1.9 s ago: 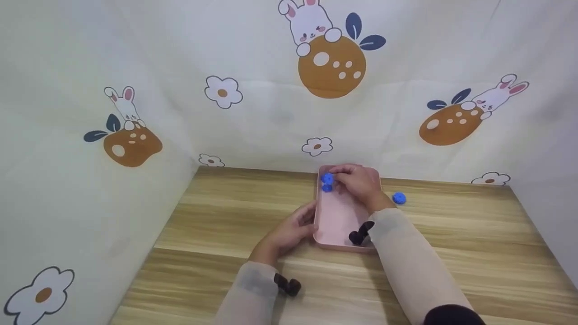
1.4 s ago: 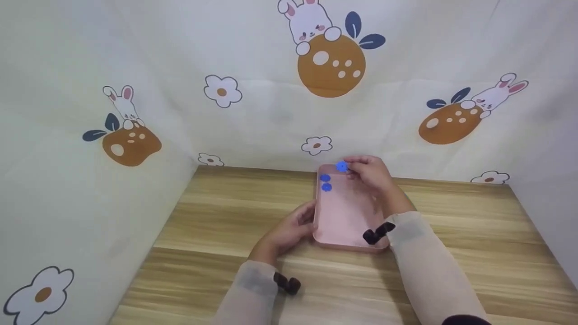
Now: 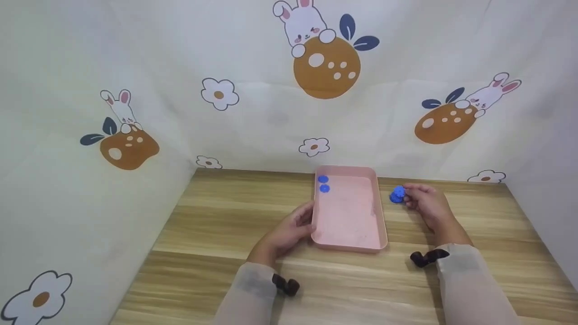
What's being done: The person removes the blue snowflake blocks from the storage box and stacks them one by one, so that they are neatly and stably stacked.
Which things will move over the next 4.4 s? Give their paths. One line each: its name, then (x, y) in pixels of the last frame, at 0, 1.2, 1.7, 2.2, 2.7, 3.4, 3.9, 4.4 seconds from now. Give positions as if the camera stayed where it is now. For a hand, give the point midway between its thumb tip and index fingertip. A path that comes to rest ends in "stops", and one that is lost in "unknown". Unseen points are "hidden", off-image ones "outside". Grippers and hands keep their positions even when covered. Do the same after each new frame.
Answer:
right hand: (399, 191) (399, 193) (398, 186) (381, 181) (347, 167) (331, 169) (325, 182) (321, 189)

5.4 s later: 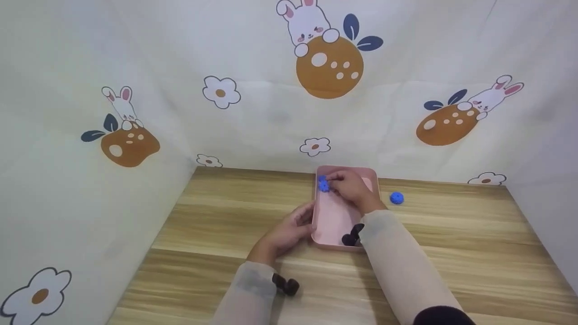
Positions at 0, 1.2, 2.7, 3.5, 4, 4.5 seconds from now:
blue snowflake block: (323, 186) (354, 176) (398, 194) stops
right hand: (324, 184) (355, 174) (400, 194) (400, 195) (392, 185) (363, 172)

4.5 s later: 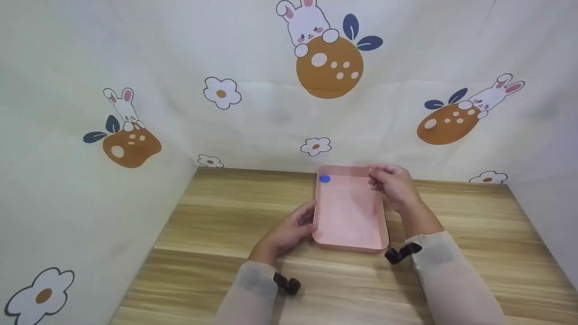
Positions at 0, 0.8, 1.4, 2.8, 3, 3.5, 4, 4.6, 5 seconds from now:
blue snowflake block: (324, 179) (324, 179) (324, 179) (324, 182) (325, 182) (326, 179) (341, 169) (385, 176) (400, 184)
right hand: (364, 172) (334, 162) (326, 176) (322, 184) (324, 181) (325, 177) (342, 167) (385, 175) (402, 185)

